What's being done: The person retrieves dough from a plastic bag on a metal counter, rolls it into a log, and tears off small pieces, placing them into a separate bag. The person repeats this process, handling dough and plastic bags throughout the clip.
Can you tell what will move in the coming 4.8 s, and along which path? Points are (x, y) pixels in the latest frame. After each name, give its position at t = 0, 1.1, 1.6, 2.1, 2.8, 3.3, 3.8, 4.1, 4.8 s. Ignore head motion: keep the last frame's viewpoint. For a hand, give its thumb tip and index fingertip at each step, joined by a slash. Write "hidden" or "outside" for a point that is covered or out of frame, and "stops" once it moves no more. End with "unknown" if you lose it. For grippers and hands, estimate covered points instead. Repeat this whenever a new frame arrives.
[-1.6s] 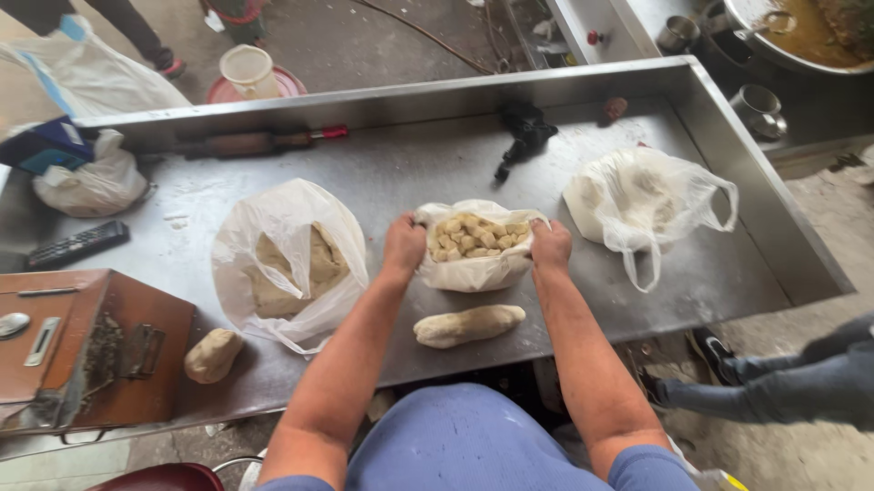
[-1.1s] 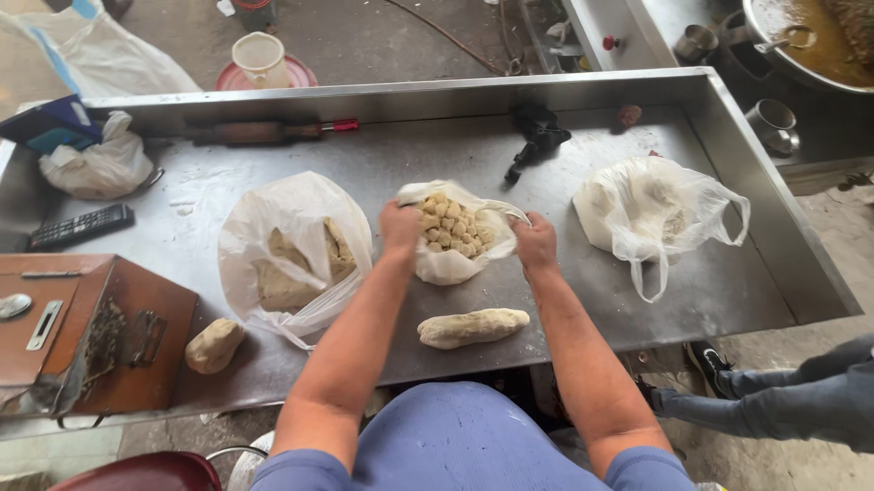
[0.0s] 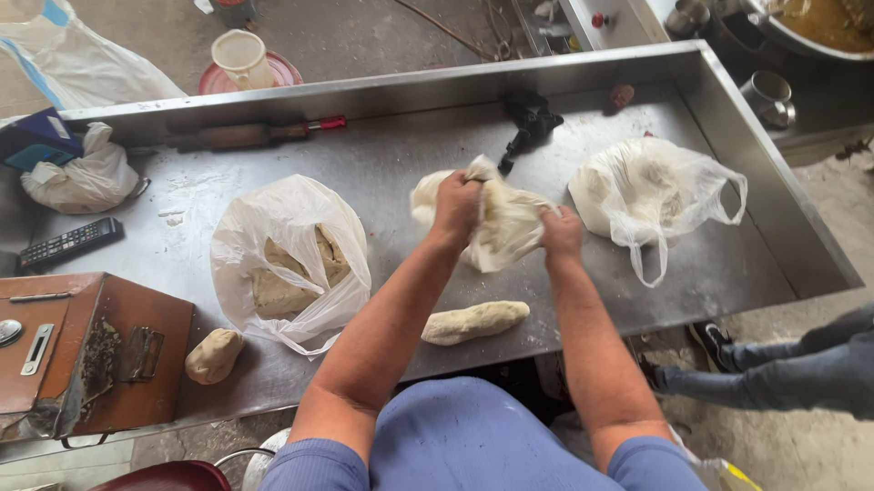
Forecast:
white plastic bag of small dough pieces: (492, 218) (474, 224) (443, 232) (448, 259) (434, 240) (472, 244) (447, 244) (434, 245) (448, 238)
left hand: (467, 180)/(477, 178) (426, 201)/(437, 200) (391, 213)/(395, 212) (411, 251)/(413, 249) (383, 221)/(391, 221) (470, 219)/(481, 218) (404, 226)/(412, 225) (375, 227)/(379, 225) (401, 222)/(406, 218)
right hand: (537, 208)/(535, 206) (534, 205)/(531, 207) (504, 208)/(501, 209) (498, 240)/(497, 241) (465, 253)/(462, 249) (526, 230)/(522, 227) (489, 211)/(486, 209) (496, 218)/(492, 217) (499, 199)/(496, 198)

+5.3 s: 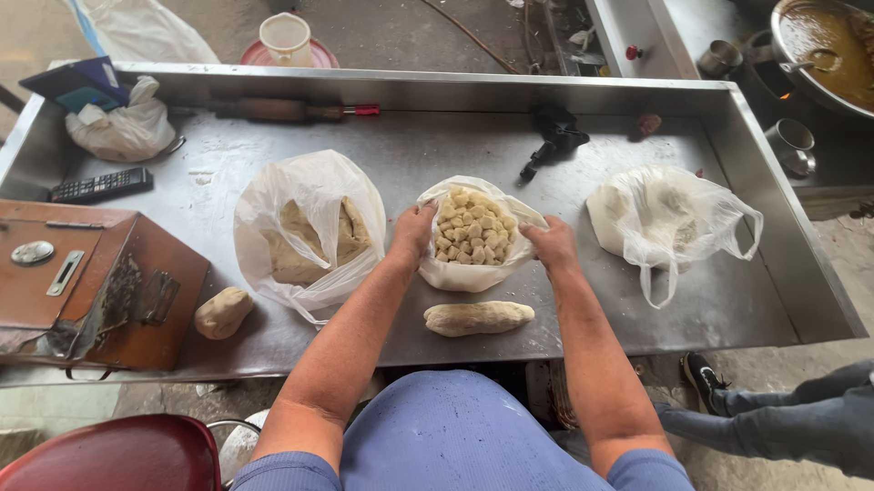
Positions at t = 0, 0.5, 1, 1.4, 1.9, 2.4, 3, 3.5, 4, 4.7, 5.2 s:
long dough log: (478, 318) (478, 318) (478, 318) (478, 318) (468, 322) (460, 316) (495, 264) (434, 241) (444, 280) (421, 278) (392, 265)
left hand: (432, 200)/(435, 211) (453, 233)/(418, 206) (410, 227)/(397, 204) (409, 211)/(406, 210) (393, 318)/(395, 317) (416, 339)/(413, 334) (499, 296)/(505, 286) (436, 294)/(440, 297) (425, 333)/(436, 322) (414, 322)/(425, 306) (399, 321)/(406, 332)
right hand: (522, 223)/(525, 221) (498, 228)/(511, 226) (534, 223)/(549, 209) (515, 241)/(523, 219) (462, 348)/(473, 308) (439, 336)/(449, 303) (488, 281)/(474, 256) (432, 269)/(442, 215) (424, 284)/(437, 256) (401, 276)/(420, 250) (376, 294)/(387, 269)

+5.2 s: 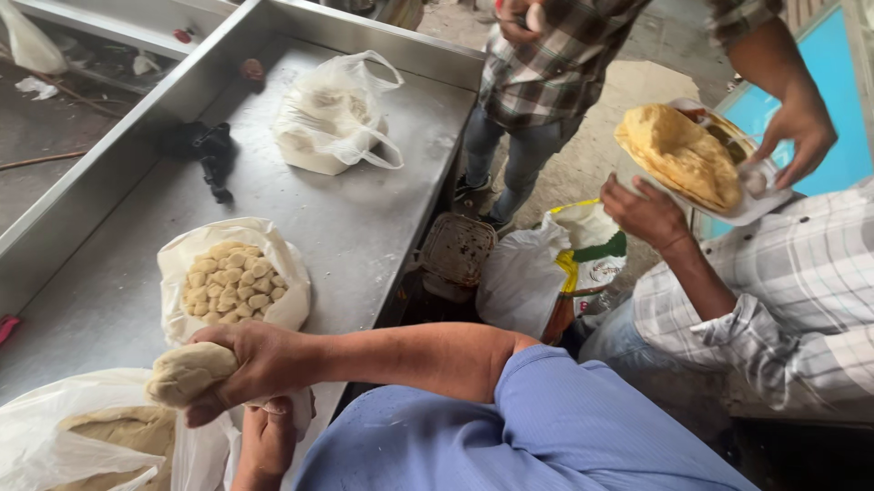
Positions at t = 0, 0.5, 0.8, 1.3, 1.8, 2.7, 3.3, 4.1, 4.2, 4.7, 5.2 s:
long dough log: (212, 378) (197, 383) (188, 359) (185, 373) (208, 377) (222, 370) (224, 368) (219, 363) (207, 384) (219, 353) (233, 355)
left hand: (279, 399)/(306, 393) (271, 384)/(279, 359) (271, 370)/(279, 348) (260, 374)/(275, 354) (254, 394)/(277, 379) (275, 397)/(296, 377) (280, 395)/(295, 390) (266, 391)/(264, 372) (244, 396)/(257, 381) (262, 387)/(265, 372) (280, 386)/(289, 384)
right hand: (203, 420)/(194, 391) (195, 419)/(166, 377) (179, 389)/(177, 366) (173, 418)/(172, 390) (167, 419)/(159, 385) (168, 393)/(185, 386) (173, 379)/(195, 388) (164, 370)/(163, 362) (164, 419)/(153, 399) (164, 354)/(162, 352) (181, 351)/(198, 373)

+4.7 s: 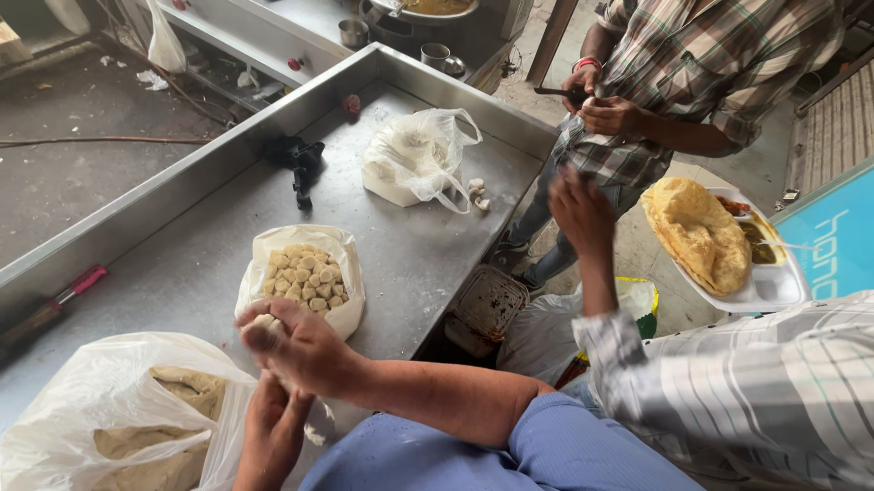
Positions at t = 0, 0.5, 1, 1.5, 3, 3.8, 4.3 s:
long dough log: (279, 348) (289, 352) (280, 362) (261, 374) (311, 363) (277, 379) (273, 324)
left hand: (298, 390)/(301, 377) (313, 393)/(318, 394) (319, 396)/(318, 404) (293, 388)/(295, 379) (342, 393)/(340, 389) (248, 360)/(321, 336) (309, 352)/(328, 364)
right hand: (248, 336)/(238, 335) (258, 337)/(262, 361) (256, 356)/(263, 373) (227, 382)/(232, 384) (287, 302)/(288, 318) (333, 404)/(293, 413) (343, 297)/(312, 322)

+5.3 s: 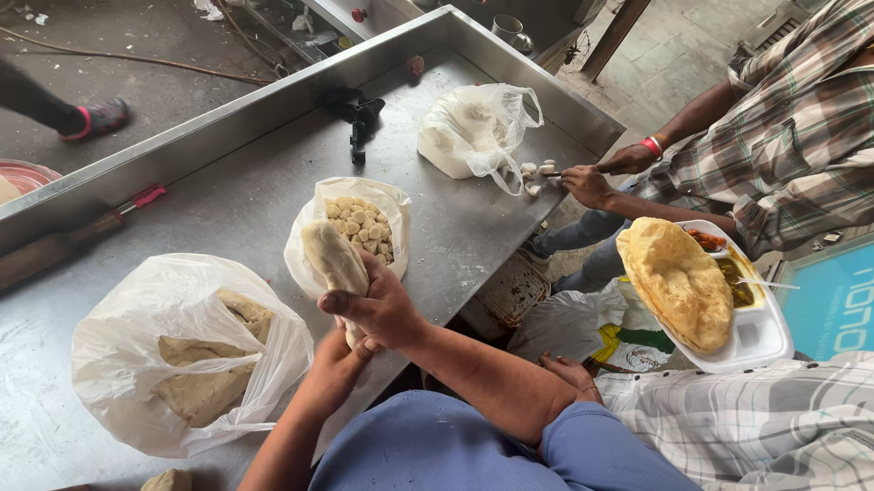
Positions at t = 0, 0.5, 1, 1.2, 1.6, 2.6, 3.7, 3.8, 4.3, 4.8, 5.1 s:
long dough log: (341, 278) (337, 277) (319, 277) (331, 270) (310, 283) (338, 273) (338, 267) (328, 273) (326, 272) (331, 279) (302, 291)
left hand: (373, 338)/(377, 340) (377, 336)/(369, 353) (358, 332)/(365, 325) (362, 327)/(372, 353) (340, 331)/(347, 312) (341, 324)/(353, 295) (337, 323)/(343, 295) (340, 331)/(349, 306) (330, 320)/(344, 306) (348, 318)/(362, 338) (331, 311)/(344, 332)
right hand: (326, 302)/(326, 262) (324, 309)/(318, 279) (314, 307)/(302, 274) (314, 292)/(305, 264) (291, 312)/(293, 283) (311, 257)/(311, 234) (305, 251)/(307, 246) (297, 272)/(296, 228) (293, 261)/(296, 244) (300, 270)/(303, 276) (270, 291)/(266, 273)

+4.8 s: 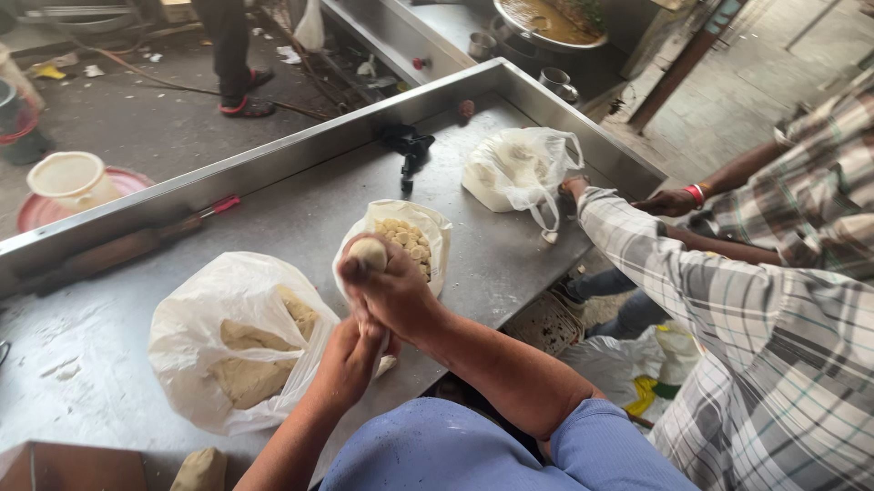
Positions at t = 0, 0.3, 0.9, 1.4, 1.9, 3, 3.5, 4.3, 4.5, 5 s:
long dough log: (369, 280) (342, 288) (333, 300) (323, 325) (329, 339) (306, 336) (337, 356) (323, 355) (324, 342) (342, 341)
left hand: (378, 320)/(387, 343) (363, 312)/(371, 336) (350, 315)/(363, 348) (343, 323)/(362, 345) (344, 350)/(347, 340) (331, 352)/(332, 336) (352, 368)/(362, 369) (349, 366)/(353, 390) (336, 377)/(334, 373) (359, 362)/(348, 354)
right hand: (348, 263)/(347, 272) (319, 278)/(315, 265) (306, 270)/(298, 282) (293, 291)/(286, 306) (316, 307)/(297, 313) (267, 329)/(262, 318) (313, 264)/(299, 291) (298, 335)/(293, 344) (294, 296)/(292, 320) (318, 297)/(309, 316)

